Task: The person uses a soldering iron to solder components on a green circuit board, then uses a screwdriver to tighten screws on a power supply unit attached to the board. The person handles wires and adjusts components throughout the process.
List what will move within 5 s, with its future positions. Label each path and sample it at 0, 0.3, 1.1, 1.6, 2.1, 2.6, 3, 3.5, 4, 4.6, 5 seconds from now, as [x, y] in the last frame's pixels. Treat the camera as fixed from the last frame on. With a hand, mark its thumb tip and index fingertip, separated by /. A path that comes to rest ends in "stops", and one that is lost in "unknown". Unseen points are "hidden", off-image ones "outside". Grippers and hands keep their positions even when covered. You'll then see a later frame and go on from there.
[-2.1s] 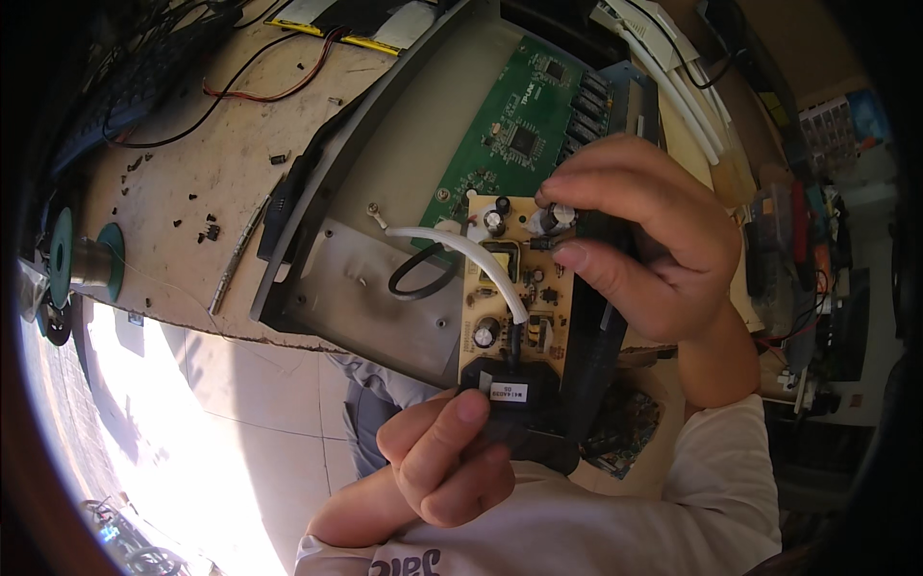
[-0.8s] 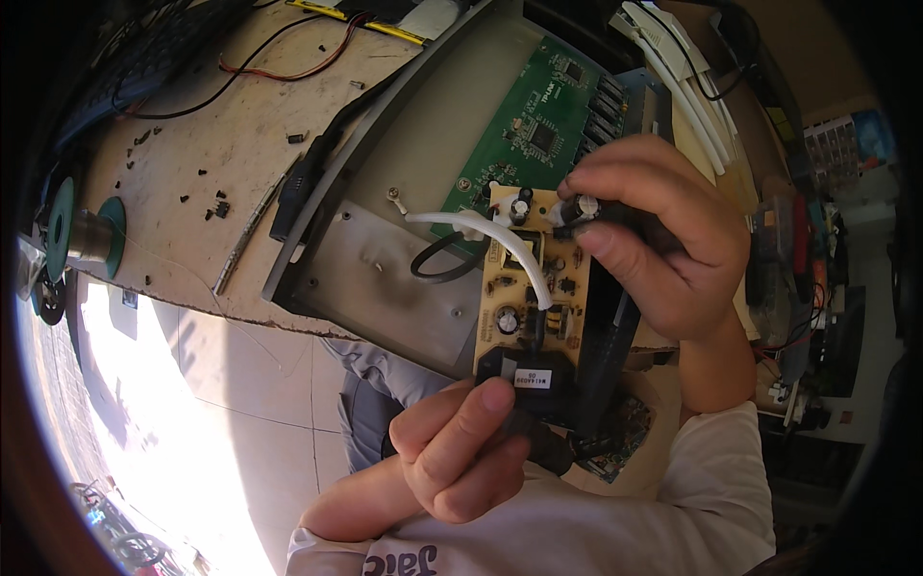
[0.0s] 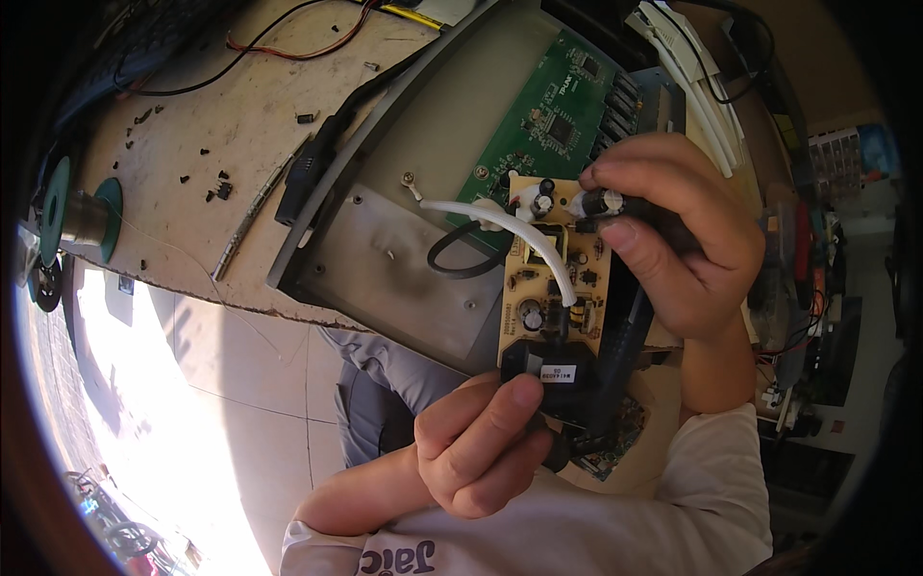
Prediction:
tan power supply board: [557, 282] [555, 281] [551, 281] [556, 281] [549, 282] [543, 284] [502, 265] [473, 306] [464, 307] [464, 222] [417, 237]
open metal chassis with green circuit board: [486, 166] [486, 166] [486, 166] [486, 166] [486, 166] [486, 166] [486, 166] [486, 166] [486, 166] [486, 166] [523, 139]
left hand: [529, 422]/[531, 426] [508, 425]/[520, 430] [511, 416]/[519, 426] [523, 411]/[523, 426] [492, 423]/[515, 432] [522, 418]/[512, 432] [454, 357]/[377, 326] [330, 327]/[323, 288] [333, 261]/[347, 249] [234, 341]/[204, 280] [339, 248]/[301, 195]

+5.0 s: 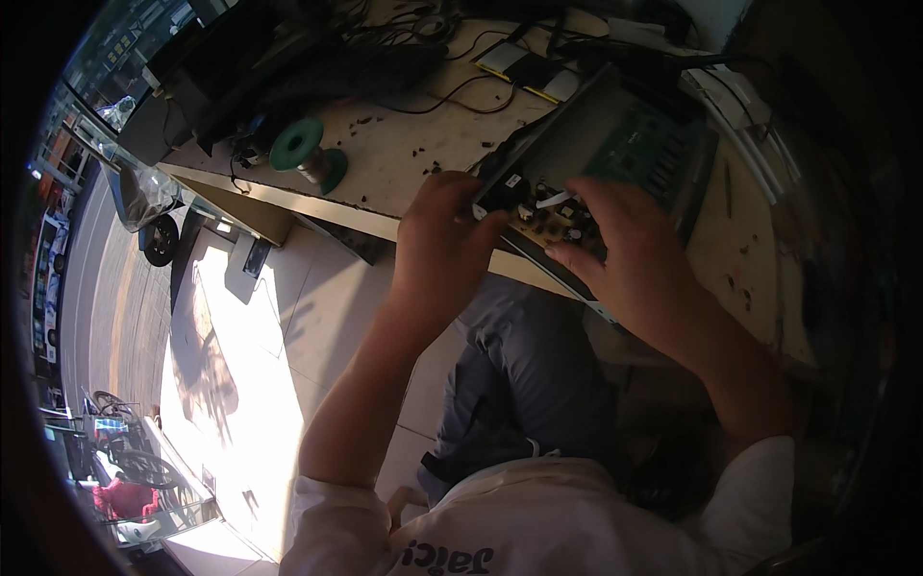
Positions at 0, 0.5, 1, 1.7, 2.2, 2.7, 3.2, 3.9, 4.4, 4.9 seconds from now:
tan power supply board: [545, 216] [535, 227] [600, 307] [658, 326] [645, 253] [648, 247] [649, 259] [649, 254] [658, 251] [658, 250]
open metal chassis with green circuit board: [606, 166] [608, 184] [649, 222] [626, 217] [556, 184] [563, 193] stops
left hand: [499, 217]/[480, 184] [489, 208]/[477, 194] [556, 302]/[535, 301] [620, 337]/[600, 299] [620, 276]/[596, 277] [587, 309]/[575, 290] [604, 307]/[637, 278] [619, 295]/[651, 274] stops
right hand: [558, 252]/[572, 185] [616, 278]/[653, 227] [683, 335]/[707, 289] [744, 290]/[738, 236] [683, 174]/[659, 141] [682, 190]/[666, 157] [683, 237]/[675, 209] [715, 217]/[705, 202] [720, 216]/[712, 202] [717, 218]/[713, 208]

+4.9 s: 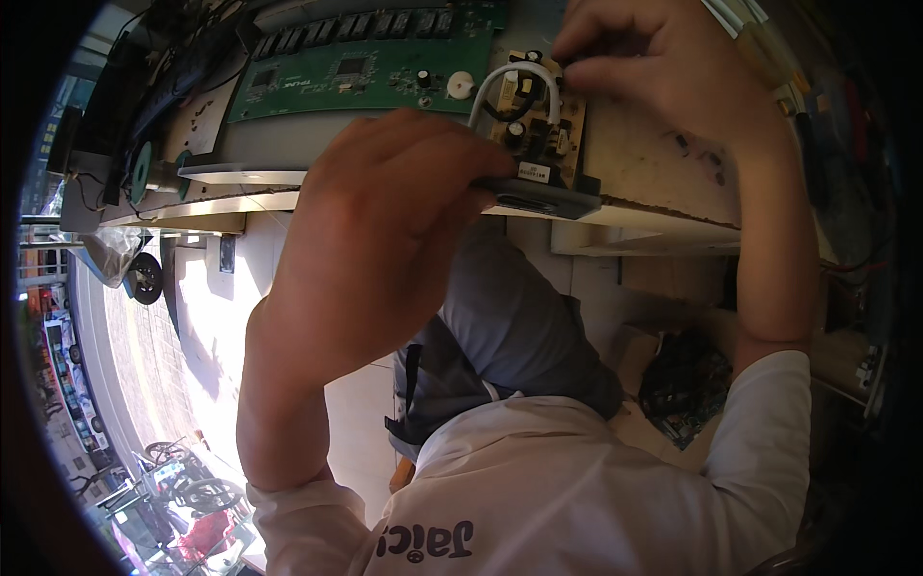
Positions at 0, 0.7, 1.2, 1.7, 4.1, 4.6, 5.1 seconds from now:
tan power supply board: [538, 120] [516, 127] [515, 114] [522, 114] [494, 128] [568, 113] [686, 236]
open metal chassis with green circuit board: [404, 94] [404, 94] [404, 94] [404, 94] [404, 94] [416, 76] [459, 124]
long black-handled screwdriver: hidden hidden hidden hidden hidden [459, 209] [536, 332]
left hand: [455, 195]/[483, 169] [437, 198]/[471, 176] [460, 199]/[478, 166] [474, 193]/[487, 178] [235, 178]/[244, 167] [237, 155]/[274, 166] [217, 210]/[263, 212]
right hand: [608, 47]/[600, 36] [598, 28]/[576, 23] outside outside unknown

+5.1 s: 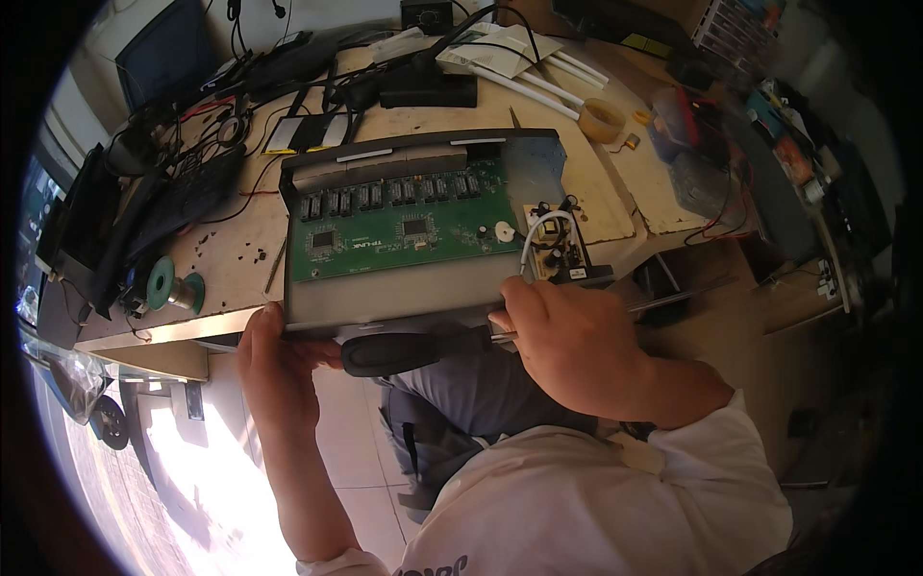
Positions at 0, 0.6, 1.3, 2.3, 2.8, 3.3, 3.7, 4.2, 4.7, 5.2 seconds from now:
tan power supply board: [555, 240] [519, 215] stops
open metal chassis with green circuit board: [430, 230] [413, 221] stops
long black-handled screwdriver: [505, 337] [467, 288] [568, 140] [607, 342] [598, 356] [600, 350] [675, 298] [677, 300] [682, 294] [674, 291]
small silver screw: hidden hidden hidden [547, 347] [543, 351] [511, 334] [494, 331] [488, 329] [500, 339] [509, 330]
left hand: [263, 301]/[295, 307] [267, 286]/[293, 296] [267, 371]/[274, 362] [530, 348]/[547, 346] [529, 355]/[535, 336] [494, 336]/[510, 325] [473, 337]/[483, 318] [475, 334]/[483, 318] [493, 341]/[493, 329] [512, 331]/[508, 316]
right hand: [515, 322]/[525, 316] [474, 286]/[489, 275] [558, 157]/[568, 157] [558, 357]/[544, 346] [558, 359]/[535, 342] [583, 352]/[574, 363] [788, 259]/[761, 264] [787, 257]/[762, 266] [784, 245]/[763, 243] [769, 234]/[750, 235]

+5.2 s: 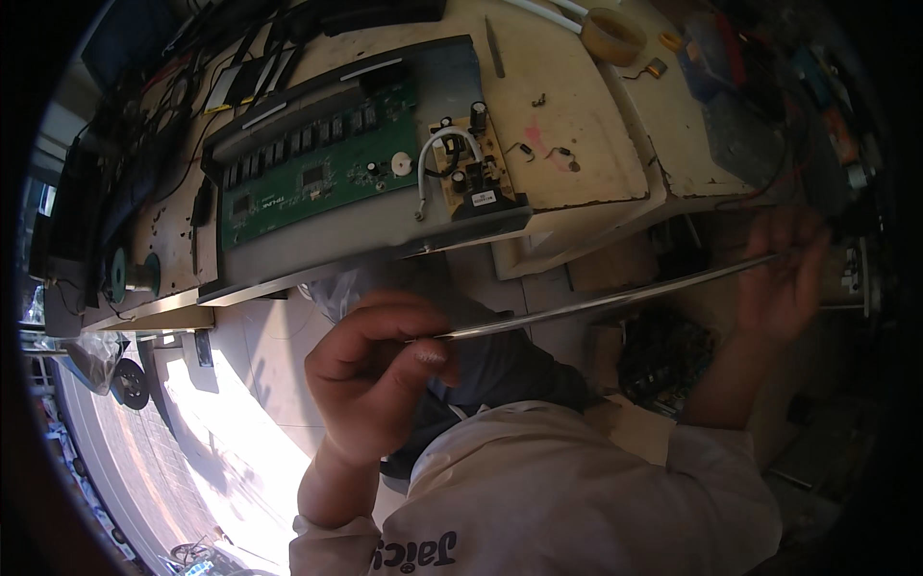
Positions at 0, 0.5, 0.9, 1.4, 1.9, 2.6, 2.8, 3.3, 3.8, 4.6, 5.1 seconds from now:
long black-handled screwdriver: [692, 279] [734, 238] [756, 205] [753, 200] [750, 196] [741, 191] [740, 191] [746, 193] [757, 196] [751, 191] [748, 187]
small silver screw: [436, 337] [533, 232] [576, 163] [563, 161] [557, 158] [550, 157] [549, 159] [556, 159] [590, 150] [580, 149] [577, 146]
left hand: [428, 348]/[433, 320] [433, 219]/[440, 181] [474, 244]/[499, 193] [467, 235]/[491, 184] [469, 233]/[482, 187] [459, 231]/[477, 182] [451, 234]/[470, 186] [426, 158]/[504, 143] [439, 184]/[483, 154] [436, 181]/[478, 152] [441, 191]/[477, 156]
right hand: [826, 237]/[804, 234] [856, 250]/[843, 233] [865, 258]/[854, 231] [861, 251]/[849, 226] [859, 249]/[845, 222] [856, 244]/[843, 217] [856, 244]/[843, 215] [858, 243]/[844, 213] [859, 251]/[848, 223] [856, 249]/[846, 222] [856, 245]/[844, 217]

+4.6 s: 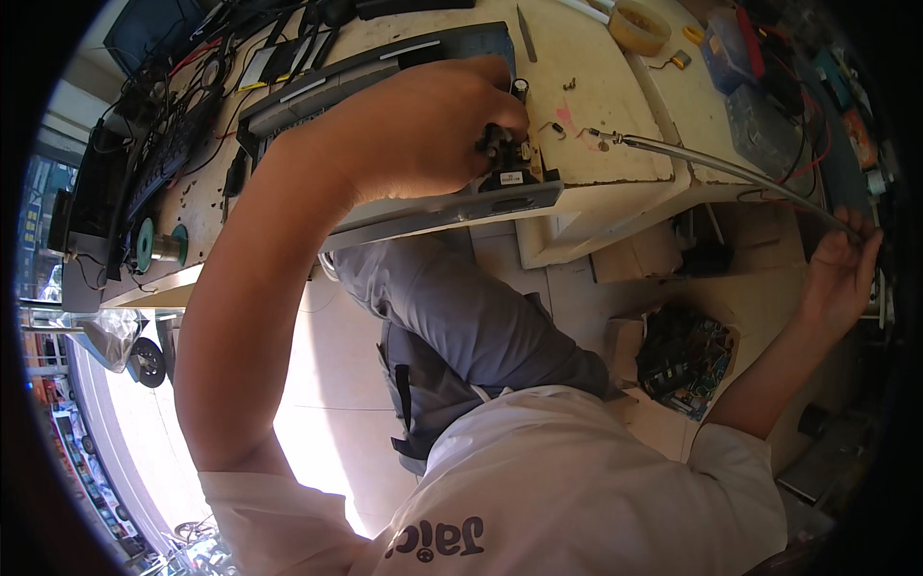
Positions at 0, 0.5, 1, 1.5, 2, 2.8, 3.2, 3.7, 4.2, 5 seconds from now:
tan power supply board: [508, 141] [507, 142] [501, 158] [511, 164] [501, 151] [502, 153] [509, 153] [496, 149] stops
long black-handled screwdriver: [773, 184] [770, 180] [769, 178] [775, 188] [776, 188] [776, 182] [772, 177] [776, 192] [748, 248] [737, 160]
small silver screw: [609, 137] [605, 134] [609, 131] [607, 136] [605, 125] [616, 120] [636, 123] [609, 140] [521, 267] [745, 353]
left hand: [472, 155]/[513, 130] [477, 165]/[511, 133] [468, 182]/[513, 154] [492, 254]/[536, 186] [500, 226]/[523, 191] [492, 223]/[528, 191] [491, 223]/[527, 184] [478, 232]/[501, 173] [511, 287]/[535, 250] [454, 302]/[488, 301]
right hand: [872, 247]/[862, 219] [872, 243]/[861, 214] [872, 242]/[861, 213] [871, 246]/[861, 219] [867, 247]/[859, 224] [870, 245]/[861, 221] [866, 245]/[857, 218] [869, 244]/[858, 218] [863, 239]/[848, 223] [707, 76]/[714, 70]

